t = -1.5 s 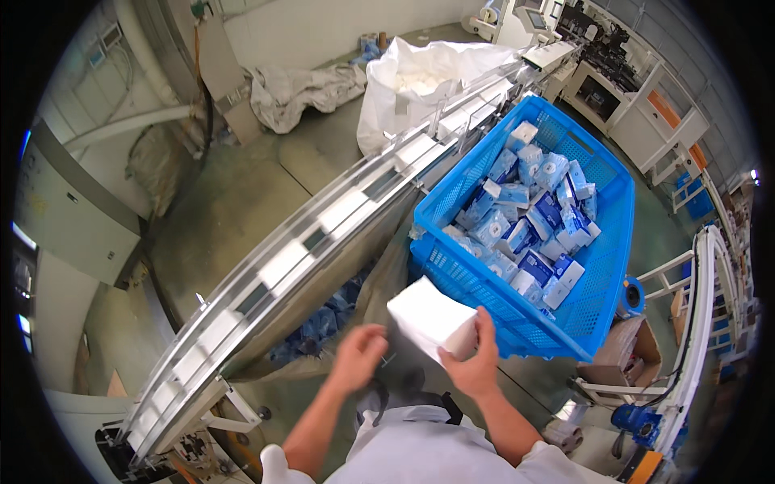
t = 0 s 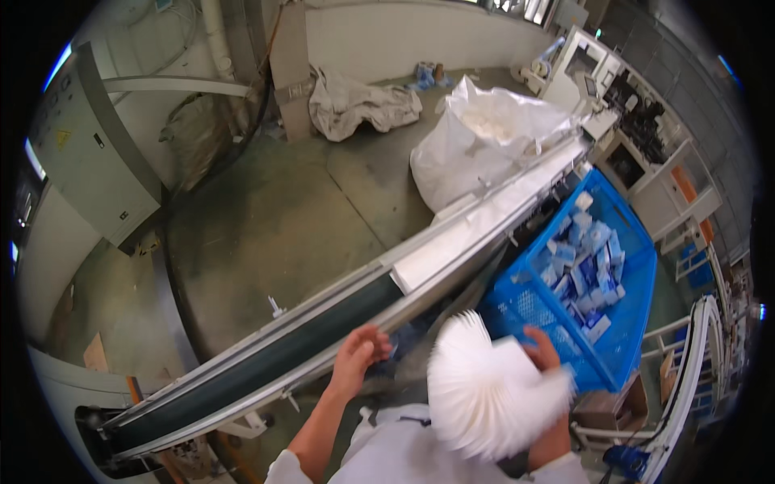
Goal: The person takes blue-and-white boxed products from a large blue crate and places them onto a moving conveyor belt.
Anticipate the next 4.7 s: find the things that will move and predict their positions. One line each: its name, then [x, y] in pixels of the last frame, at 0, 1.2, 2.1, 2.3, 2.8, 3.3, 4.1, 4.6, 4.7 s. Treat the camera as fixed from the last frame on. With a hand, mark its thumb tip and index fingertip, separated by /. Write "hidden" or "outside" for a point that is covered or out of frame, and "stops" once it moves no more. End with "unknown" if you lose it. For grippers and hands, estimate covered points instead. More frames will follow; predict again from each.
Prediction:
white tissue stack: [490, 387] [419, 308] [457, 215] [455, 220] [441, 228] [526, 181] hidden hidden hidden
blue-and-white tissue pack wrapper: [562, 283] [562, 283] [562, 283] [562, 283] [562, 283] [562, 283] [574, 279] [524, 288] [503, 308]
left hand: [368, 334]/[374, 319] [404, 303]/[395, 273] [447, 223]/[443, 224] [438, 234]/[435, 237] [425, 244]/[422, 252] [473, 233]/[465, 232] [502, 265]/[493, 259] [499, 275]/[497, 275] [480, 296]/[479, 291]
right hand: [510, 358]/[525, 314] [548, 272]/[535, 254] [526, 181]/[510, 186] [580, 203]/[569, 202] [593, 222]/[584, 222] [554, 289]/[553, 290] [577, 285]/[584, 285] [547, 305]/[554, 281] [523, 309]/[531, 293]

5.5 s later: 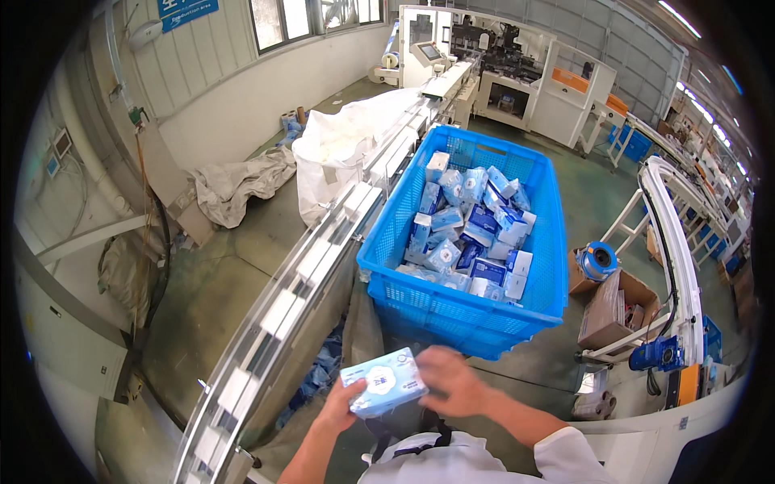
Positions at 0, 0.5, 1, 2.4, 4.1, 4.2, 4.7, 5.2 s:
blue-and-white tissue pack wrapper: [383, 382] [426, 385] [424, 378] [364, 396] [298, 369] [313, 376] hidden hidden
white tissue stack: hidden hidden hidden hidden [360, 395] [365, 402] [391, 419] [392, 410]
left hand: [364, 382]/[366, 372] [399, 377]/[397, 369] [400, 365]/[397, 358] [356, 413]/[321, 386] [321, 398]/[313, 377] [328, 395]/[318, 380] [336, 394]/[333, 395] [326, 391]/[328, 383]
right hand: [427, 396]/[421, 374] [465, 336]/[445, 336] [440, 344]/[420, 347] [380, 385]/[376, 381] [376, 404]/[389, 358] [383, 409]/[392, 360] [404, 424]/[422, 381] [422, 414]/[416, 364]

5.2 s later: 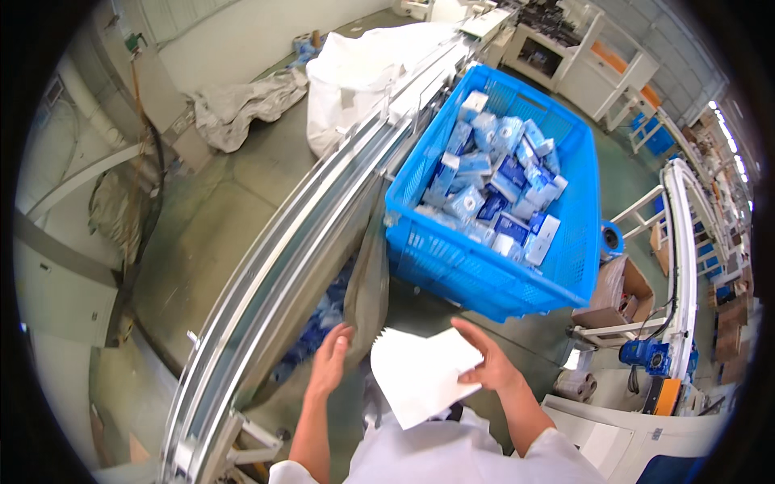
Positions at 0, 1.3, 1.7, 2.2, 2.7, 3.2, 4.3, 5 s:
white tissue stack: [424, 373] [465, 384] [490, 375] [382, 432] [355, 440] [310, 451] [256, 418] [222, 344]
left hand: [342, 339]/[342, 328] [454, 409]/[414, 363] [384, 397]/[357, 366] [323, 404]/[311, 381] [287, 394]/[288, 374] [260, 372]/[270, 353] [239, 432]/[229, 389] [215, 361]/[222, 353]
right hand: [457, 382]/[455, 322] [494, 390]/[486, 336] [511, 371]/[501, 315] [425, 438]/[422, 365] [370, 431]/[383, 364] [331, 463]/[332, 381] [357, 369]/[355, 347] [268, 339]/[264, 335]

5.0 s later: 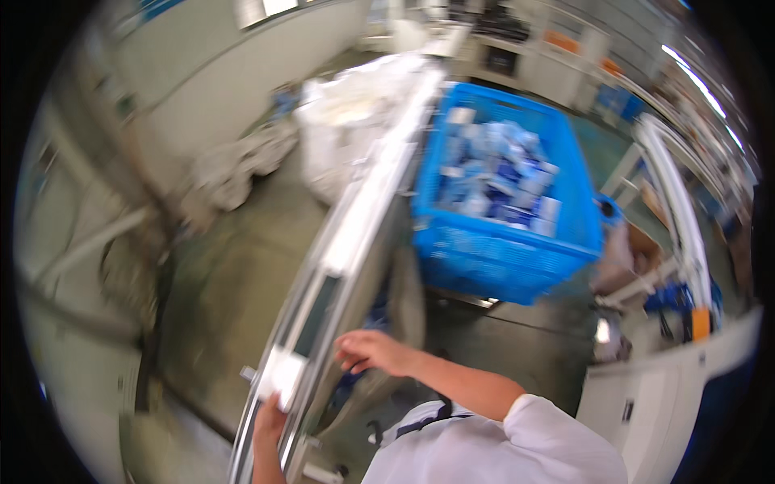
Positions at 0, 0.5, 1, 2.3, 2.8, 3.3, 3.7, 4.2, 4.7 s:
blue-and-white tissue pack wrapper: [523, 222] [523, 222] [516, 235] [373, 351] [391, 357] [393, 335] [459, 340] [479, 342] [491, 349]
left hand: [277, 394]/[283, 386] [311, 350]/[309, 351] [405, 306]/[395, 311] [334, 362]/[352, 343] [367, 360]/[363, 347] [363, 347]/[376, 331] [428, 346]/[441, 334] [448, 352]/[454, 341] [464, 355]/[478, 341]
right hand: [346, 343]/[338, 344] [538, 191]/[540, 183] [523, 234]/[518, 226] [406, 364]/[398, 333] [455, 294]/[447, 278] [448, 326]/[443, 322] [494, 333]/[480, 333] [512, 331]/[500, 323] [523, 349]/[515, 349]

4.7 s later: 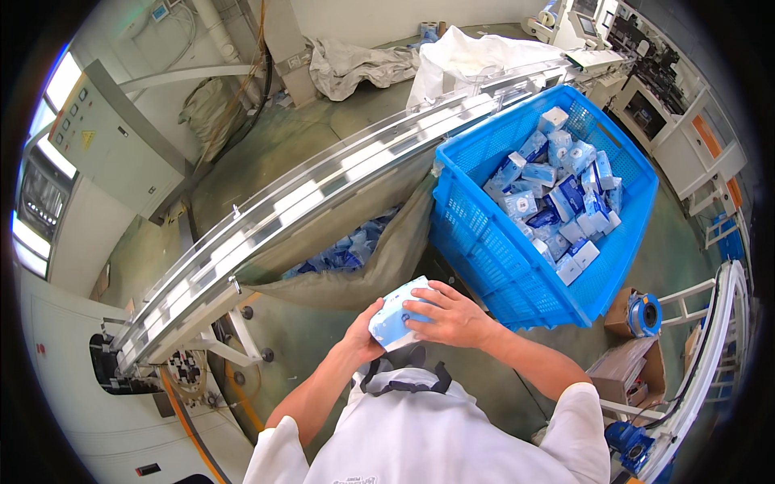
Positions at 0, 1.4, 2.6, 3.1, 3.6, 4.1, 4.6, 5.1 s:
blue-and-white tissue pack wrapper: [403, 313] [405, 346] [310, 252] [319, 244] [346, 248] [365, 251] hidden hidden
white tissue stack: hidden [432, 395] [345, 275] [342, 251] [387, 282] [351, 239] [318, 265] [353, 218]
left hand: [380, 300]/[405, 301] [383, 376]/[398, 337] [310, 277]/[325, 255] [323, 259]/[329, 242] [374, 250]/[367, 247] [366, 256]/[364, 255] [334, 219]/[351, 225] [320, 223]/[339, 209]
right hand: [424, 334]/[412, 324] [393, 316]/[395, 316] [370, 231]/[343, 246] [351, 243]/[370, 231] [394, 287]/[435, 271] [362, 261]/[407, 211] [323, 263]/[350, 205] [373, 227]/[400, 190]

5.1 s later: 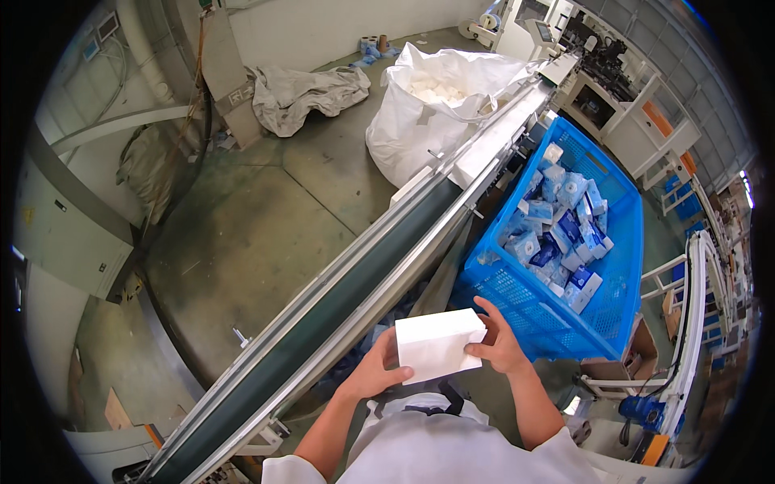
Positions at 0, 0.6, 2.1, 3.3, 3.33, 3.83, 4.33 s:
white tissue stack: [438, 345] [425, 260] [465, 174] hidden hidden hidden hidden
blue-and-white tissue pack: hidden [509, 251] [509, 251] [529, 241] [537, 235] [453, 330] [446, 384]
left hand: [412, 367]/[407, 330] [409, 292]/[399, 266] [436, 169]/[439, 178] [455, 235]/[452, 231] [460, 239]/[458, 234] [422, 313]/[442, 307] [439, 374]/[428, 355]
right hand: [467, 352]/[476, 300] [570, 199]/[552, 181] [483, 160]/[466, 140] [539, 247]/[526, 242] [547, 243]/[532, 238] [495, 329]/[489, 289] [470, 348]/[470, 348]

